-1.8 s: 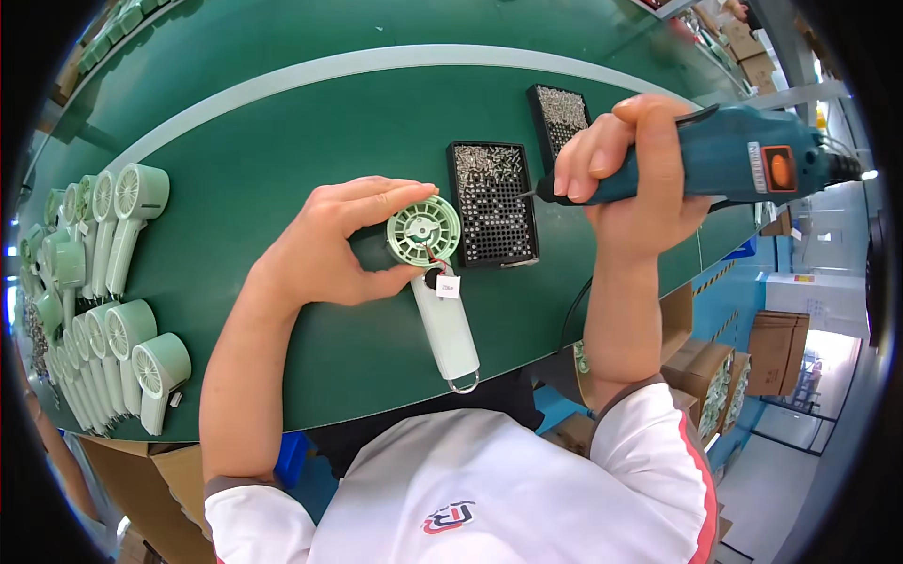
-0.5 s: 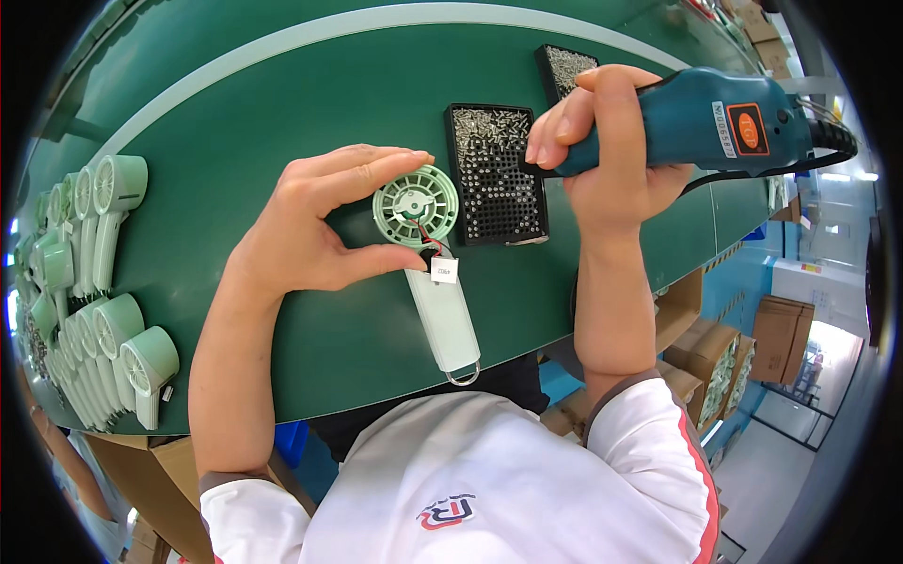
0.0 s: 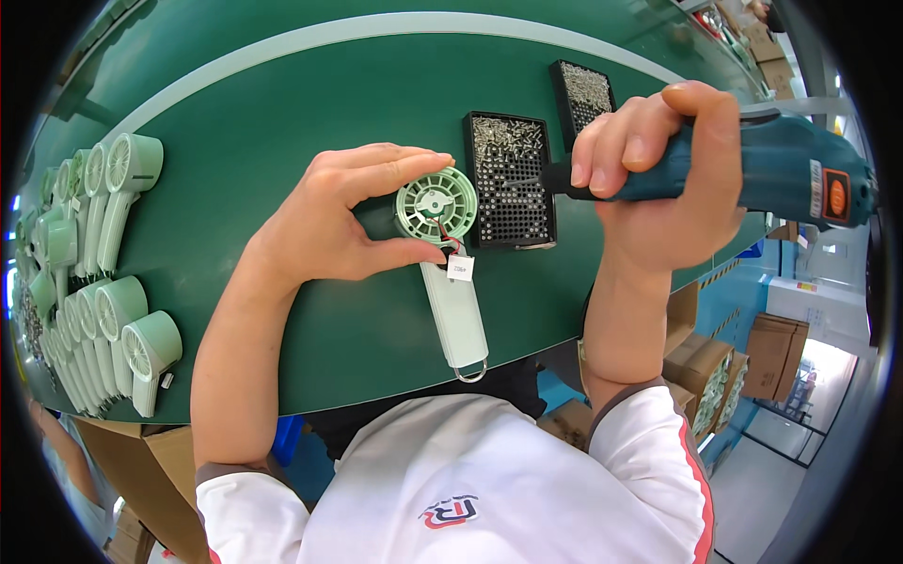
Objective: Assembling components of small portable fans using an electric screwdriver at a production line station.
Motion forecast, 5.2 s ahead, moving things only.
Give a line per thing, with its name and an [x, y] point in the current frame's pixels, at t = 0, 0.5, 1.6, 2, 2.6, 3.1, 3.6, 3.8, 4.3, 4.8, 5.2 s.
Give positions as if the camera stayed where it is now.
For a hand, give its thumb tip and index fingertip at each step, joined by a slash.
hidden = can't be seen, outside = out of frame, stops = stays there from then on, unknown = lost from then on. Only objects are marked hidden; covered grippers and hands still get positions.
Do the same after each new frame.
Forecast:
teal electric screwdriver: [720, 166] [701, 184] [678, 185] [689, 201] [699, 214] [703, 214] [704, 215] [707, 204] [697, 188] [680, 169] [657, 176]
left hand: [428, 253]/[454, 161] [429, 251]/[452, 162] [432, 250]/[455, 159] [440, 252]/[453, 161] [457, 231]/[462, 188] [462, 219]/[460, 204] [438, 260]/[476, 159] [429, 256]/[466, 161] [431, 249]/[464, 159] [432, 247]/[460, 159] [432, 246]/[456, 162]
right hand: [721, 120]/[665, 82] [724, 141]/[634, 84] [681, 137]/[588, 81] [715, 154]/[616, 90] [780, 197]/[719, 133] [774, 192]/[710, 127] [771, 191]/[694, 122] [750, 170]/[671, 108] [707, 142]/[617, 75] [654, 123]/[578, 83] [579, 121]/[534, 129]

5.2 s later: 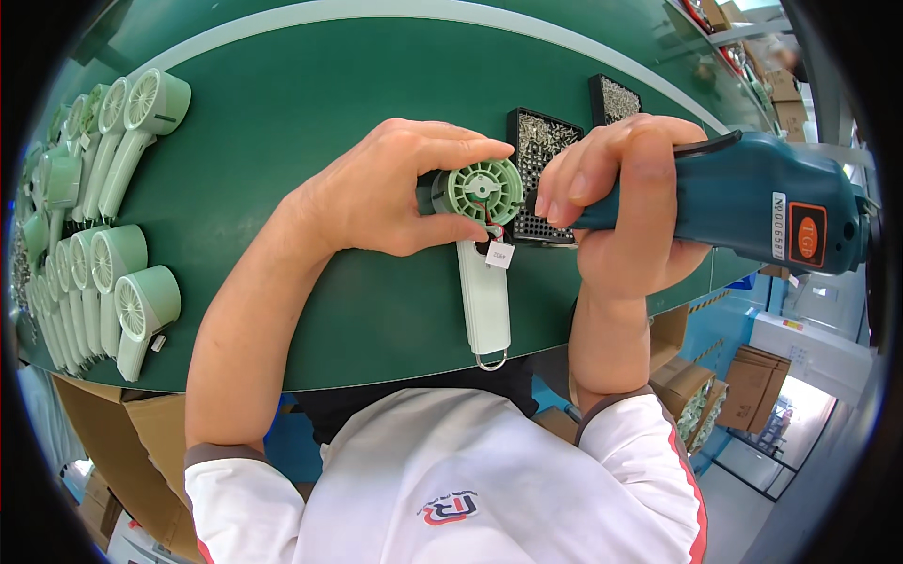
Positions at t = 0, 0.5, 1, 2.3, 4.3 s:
teal electric screwdriver: [713, 193] [706, 193] [730, 179] [707, 152] [675, 97]
mint green handheld fan: [483, 259] [486, 257] [506, 255] [505, 256] [485, 255]
right hand: [656, 135]/[615, 133] [631, 138]/[597, 151] [716, 126]/[693, 111] [657, 103]/[638, 98] [593, 35]/[569, 58]

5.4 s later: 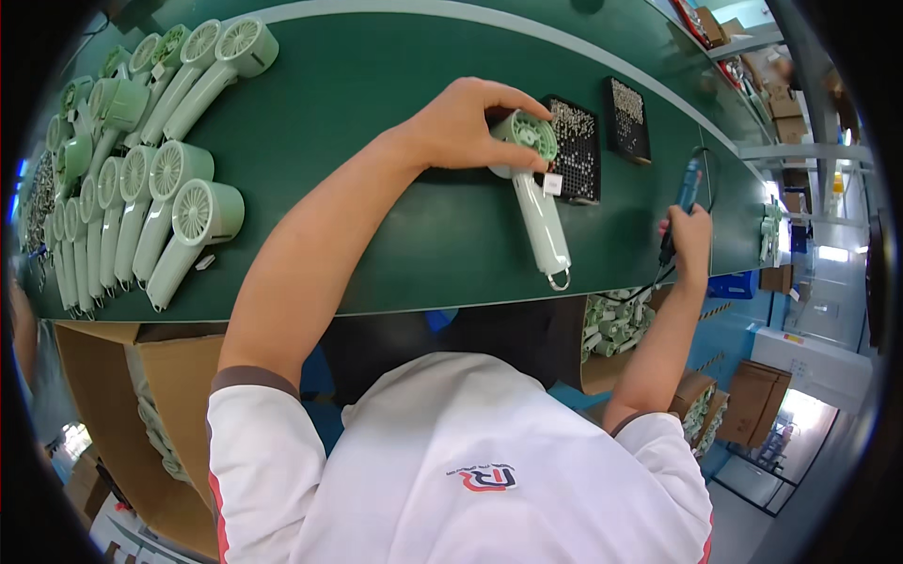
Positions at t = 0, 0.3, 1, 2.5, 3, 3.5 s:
mint green handheld fan: [533, 195] [543, 156] [490, 164] [720, 168] stops
left hand: [527, 166]/[545, 116] [520, 120]/[507, 111] [511, 145]/[511, 96] [490, 83]/[491, 72] [494, 74]/[491, 72] [490, 69]/[490, 75]
right hand: [671, 201]/[673, 205] [655, 203]/[671, 205] [534, 210]/[564, 179] [558, 273]/[563, 276] [534, 363]/[537, 368] [545, 407]/[557, 406]

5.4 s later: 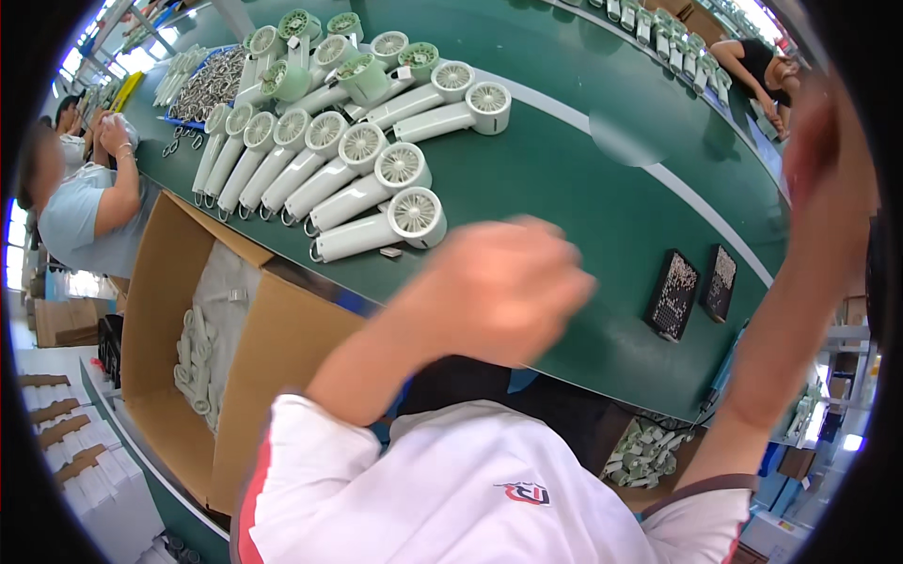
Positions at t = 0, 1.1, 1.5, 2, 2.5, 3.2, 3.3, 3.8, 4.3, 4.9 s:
teal electric screwdriver: [721, 375] [721, 375] [721, 375] [721, 375] [729, 373] [779, 307] [775, 310] [768, 312] [765, 306] [767, 304]
mint green handheld fan: hidden [597, 255] [625, 258] [644, 256] [648, 238] [644, 251] [645, 251] hidden hidden [647, 254]
left hand: [554, 301]/[562, 287] [592, 264]/[591, 262] [634, 274]/[618, 262] [643, 286]/[630, 290] [651, 264]/[632, 263] [649, 278]/[629, 277] [651, 278]/[629, 278] unknown

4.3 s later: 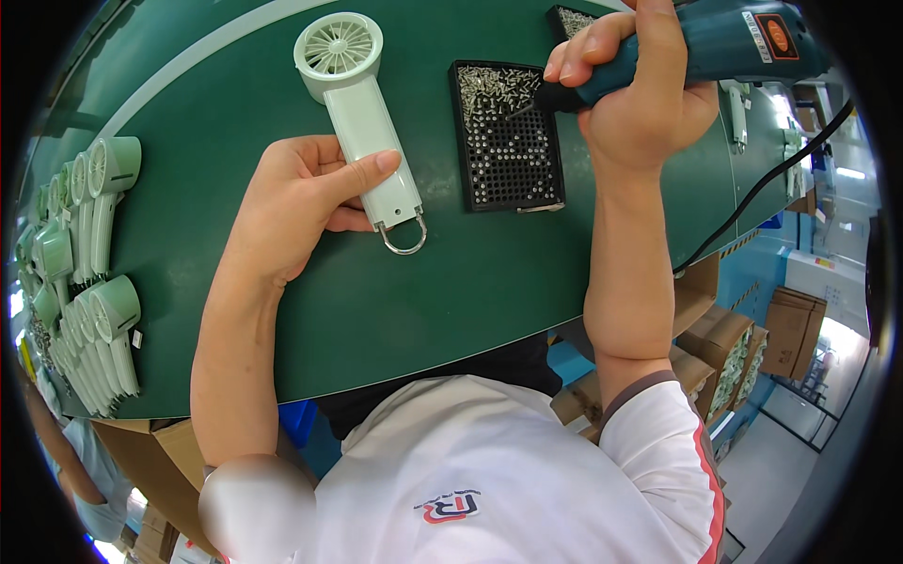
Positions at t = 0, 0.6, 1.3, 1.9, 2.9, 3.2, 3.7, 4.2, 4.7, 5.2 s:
teal electric screwdriver: [677, 54] [679, 47] [708, 117] [652, 208] [744, 194] [764, 208] [750, 218] [739, 220] [737, 213] [735, 206]
mint green handheld fan: hidden [364, 126] [369, 123] [370, 125] [371, 130] [371, 140] stops
right hand: outside outside [762, 82]/outside [752, 208]/[547, 41] [775, 168]/[720, 62] [744, 147]/[706, 77] [774, 194]/[722, 85] [782, 204]/[719, 92] [777, 195]/[709, 83] [778, 192]/[711, 82]

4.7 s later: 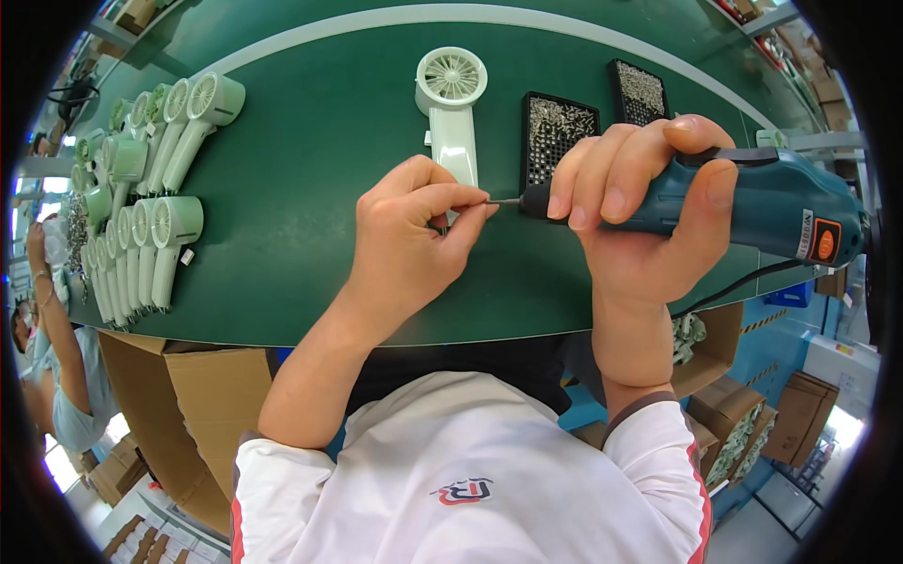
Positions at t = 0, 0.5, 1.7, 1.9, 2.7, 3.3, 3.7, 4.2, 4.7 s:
teal electric screwdriver: [713, 197] [712, 194] [620, 184] [599, 181] [558, 205] [551, 198] [732, 208] [594, 232] [557, 245]
mint green handheld fan: [453, 138] [453, 138] [455, 149] [452, 147] [449, 150] [453, 144] [455, 144] [445, 140] [450, 180]
left hand: [483, 205]/[480, 199] [488, 206]/[485, 195] [461, 173]/[486, 122] [462, 192]/[483, 126] [460, 182]/[476, 121] [445, 159]/[465, 101] [480, 161]/[425, 87] [469, 159]/[448, 146] [447, 201]/[486, 174]
right hand: [744, 186]/[680, 103] [746, 185]/[682, 103] [585, 160]/[519, 92] [577, 168]/[513, 91] [515, 180]/[472, 121] [492, 193]/[467, 153] [699, 162]/[657, 127] [552, 226]/[552, 211] [502, 258]/[514, 237]

